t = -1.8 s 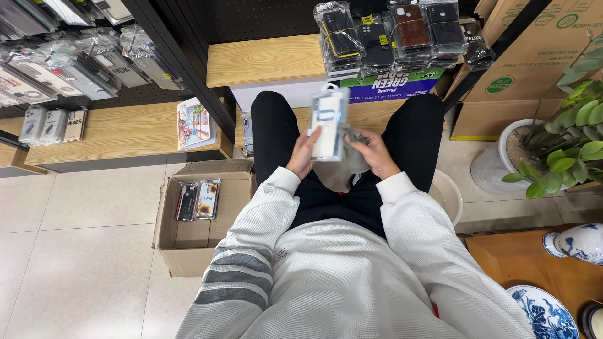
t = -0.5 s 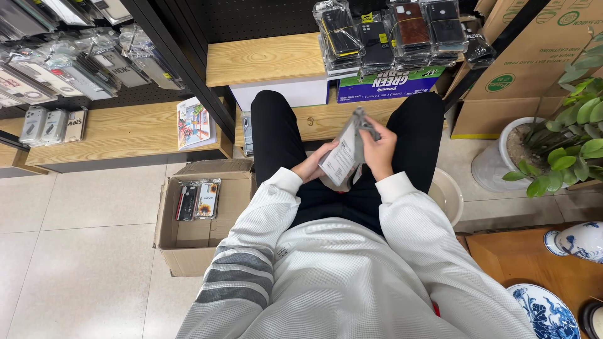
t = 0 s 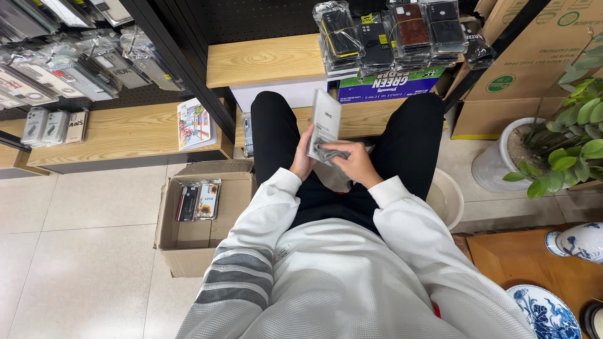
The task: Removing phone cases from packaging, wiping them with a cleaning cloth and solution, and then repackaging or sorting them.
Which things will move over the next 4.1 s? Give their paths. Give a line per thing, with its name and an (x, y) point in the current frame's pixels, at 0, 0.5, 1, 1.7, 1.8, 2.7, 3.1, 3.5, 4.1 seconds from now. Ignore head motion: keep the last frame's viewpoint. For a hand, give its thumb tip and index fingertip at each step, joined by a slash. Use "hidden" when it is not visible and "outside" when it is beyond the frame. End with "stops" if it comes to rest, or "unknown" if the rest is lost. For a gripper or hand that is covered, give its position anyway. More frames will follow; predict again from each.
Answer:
clear phone case in white retail box: (325, 125) (340, 144) (335, 132) (333, 130) (337, 134) (326, 127) (332, 131) (312, 121) (342, 138)
gray cleaning cloth: (334, 156) (360, 137) (353, 140) (356, 138) (365, 135) (354, 142) (366, 137) (334, 155) (368, 136)
left hand: (314, 123)/(328, 125) (338, 136)/(345, 134) (322, 128)/(338, 133) (315, 126)/(333, 130) (324, 123)/(346, 133) (302, 123)/(325, 122) (310, 123)/(331, 125) (290, 120)/(311, 115) (336, 138)/(344, 127)
right hand: (331, 158)/(320, 146) (356, 133)/(356, 119) (351, 140)/(346, 125) (354, 135)/(351, 121) (365, 128)/(365, 114) (349, 137)/(350, 122) (365, 118)/(370, 108) (333, 158)/(328, 142) (365, 124)/(370, 111)

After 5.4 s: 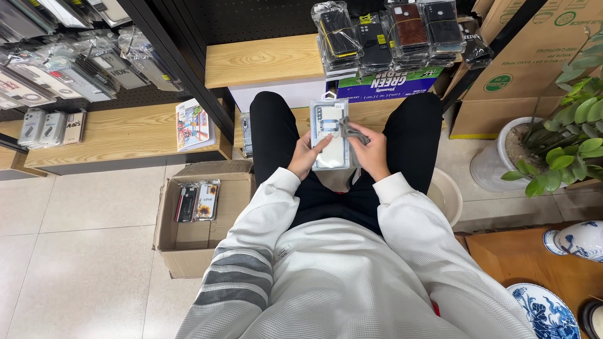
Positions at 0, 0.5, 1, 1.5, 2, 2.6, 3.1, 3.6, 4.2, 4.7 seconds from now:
clear phone case in white retail box: (330, 134) (338, 137) (342, 138) (346, 144) (347, 143) (332, 129) (339, 136) (323, 127) (316, 128) (338, 142)
gray cleaning cloth: (354, 137) (359, 135) (359, 132) (360, 132) (356, 140) (345, 144) (362, 136) (351, 150) (346, 155) (369, 135)
left hand: (335, 134)/(332, 131) (334, 132)/(331, 124) (339, 153)/(337, 127) (343, 163)/(345, 132) (342, 161)/(343, 134) (329, 143)/(329, 126) (331, 150)/(330, 122) (319, 123)/(312, 116) (308, 120)/(304, 121) (333, 134)/(329, 132)
right hand: (346, 136)/(346, 123) (356, 134)/(354, 119) (358, 133)/(356, 118) (359, 130)/(356, 117) (355, 133)/(352, 119) (345, 145)/(336, 131) (358, 131)/(357, 117) (344, 140)/(344, 126) (341, 144)/(338, 137) (365, 120)/(364, 116)

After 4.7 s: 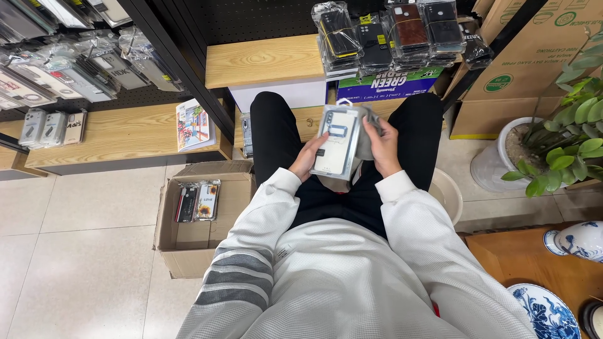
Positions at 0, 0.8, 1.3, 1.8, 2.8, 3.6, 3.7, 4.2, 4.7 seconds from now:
clear phone case in white retail box: (337, 141) (323, 127) (331, 137) (333, 143) (315, 130) (308, 125) (311, 126) (320, 127) (338, 137)
gray cleaning cloth: (368, 135) (338, 150) (338, 151) (346, 150) (331, 157) (336, 156) (340, 151) (349, 150) (367, 134)
left hand: (333, 133)/(328, 131) (335, 158)/(333, 134) (338, 157)/(333, 137) (337, 132)/(334, 129) (310, 110)/(309, 118) (306, 118)/(296, 112) (310, 118)/(300, 111) (313, 122)/(309, 119) (334, 136)/(334, 125)
right hand: (364, 119)/(363, 116) (340, 145)/(330, 133) (339, 145)/(329, 136) (342, 142)/(336, 129) (335, 155)/(323, 142) (336, 150)/(330, 137) (337, 146)/(333, 132) (346, 139)/(346, 125) (361, 124)/(365, 112)

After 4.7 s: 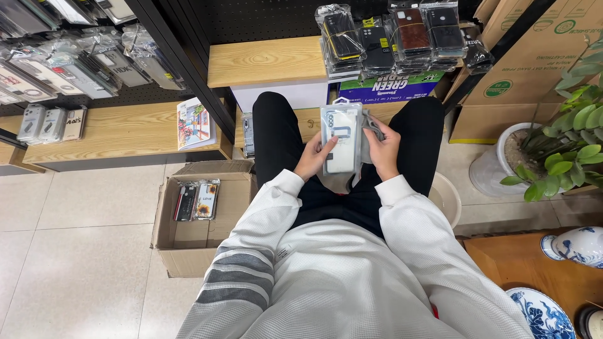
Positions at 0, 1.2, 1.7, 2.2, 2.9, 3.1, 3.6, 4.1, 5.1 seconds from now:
clear phone case in white retail box: (341, 137) (340, 131) (338, 133) (324, 132) (342, 148) (336, 149) (333, 151) (326, 140) (317, 129)
gray cleaning cloth: (369, 136) (360, 135) (341, 147) (355, 141) (365, 136) (355, 143) (356, 137) (342, 143) (373, 134)
left hand: (337, 137)/(337, 126) (330, 145)/(341, 128) (327, 149)/(335, 130) (319, 123)/(312, 112) (335, 139)/(328, 128) (334, 129)/(340, 128) (332, 133)/(344, 140) (311, 124)/(327, 125) (293, 111)/(329, 113)
right hand: (364, 126)/(368, 114) (358, 133)/(358, 119) (342, 145)/(333, 135) (353, 138)/(351, 124) (358, 134)/(361, 119) (351, 137)/(350, 124) (355, 136)/(352, 122) (344, 146)/(336, 133) (372, 121)/(377, 115)

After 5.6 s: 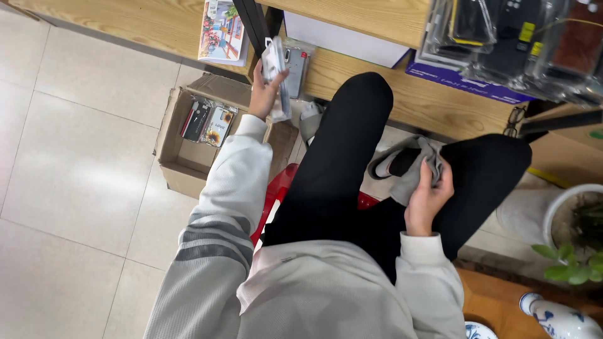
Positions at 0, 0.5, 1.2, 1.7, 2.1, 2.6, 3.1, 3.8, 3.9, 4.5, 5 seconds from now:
clear phone case in white retail box: (276, 77) (287, 56) (291, 61) (304, 50) (298, 52) (218, 116) (246, 125) (237, 130) (238, 132) (247, 124) (247, 124)
gray cleaning cloth: (420, 171) (413, 155) (403, 151) (404, 151) (405, 149) (401, 150) (397, 150) (393, 149) (393, 149) (414, 150) (430, 157)
left hand: (287, 71)/(260, 60) (304, 64)/(271, 45) (300, 71)/(277, 69) (303, 72)/(294, 56) (294, 76)/(286, 63) (229, 142)/(215, 128) (251, 139)/(238, 129) (239, 156)/(243, 165) (239, 153)/(237, 161) (243, 142)/(247, 151) (468, 6)/(424, 23)
right hand: (428, 160)/(432, 152) (420, 143)/(426, 137) (411, 140)/(415, 136) (412, 140)/(417, 136) (411, 136)/(416, 132) (406, 134)/(411, 132) (402, 138)/(407, 133) (397, 136)/(401, 131) (398, 137)/(402, 132) (427, 139)/(431, 137) (448, 148)/(443, 149)

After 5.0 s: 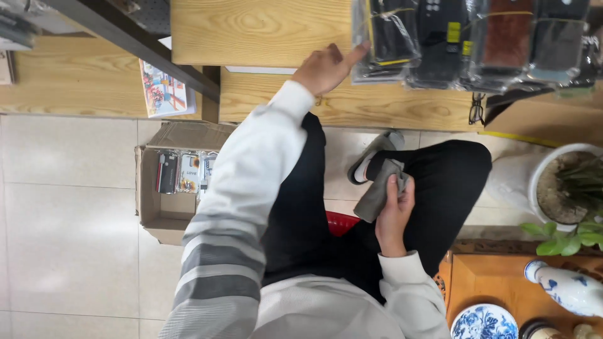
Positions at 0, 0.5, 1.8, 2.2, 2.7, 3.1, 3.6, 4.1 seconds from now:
gray cleaning cloth: (381, 190) (382, 193) (377, 48) (471, 174) hidden hidden hidden hidden
bundle of plastic-wrapped dark phone cases: (386, 36) (374, 34) (302, 34) (301, 38) (327, 44) (354, 51) (355, 44) (381, 68)
left hand: (370, 46)/(333, 67) (388, 33)/(379, 37) (318, 57)/(295, 54) (339, 67)/(295, 64) (353, 79)/(324, 62) (370, 92)/(328, 73) (357, 84)/(315, 63) (352, 111)/(334, 69)
right hand: (395, 178)/(391, 179) (394, 181)/(388, 181) (380, 61)/(368, 53) (478, 178)/(477, 171) (508, 157)/(503, 159) (375, 71)/(383, 61) (353, 81)/(358, 91) outside/(448, 2)

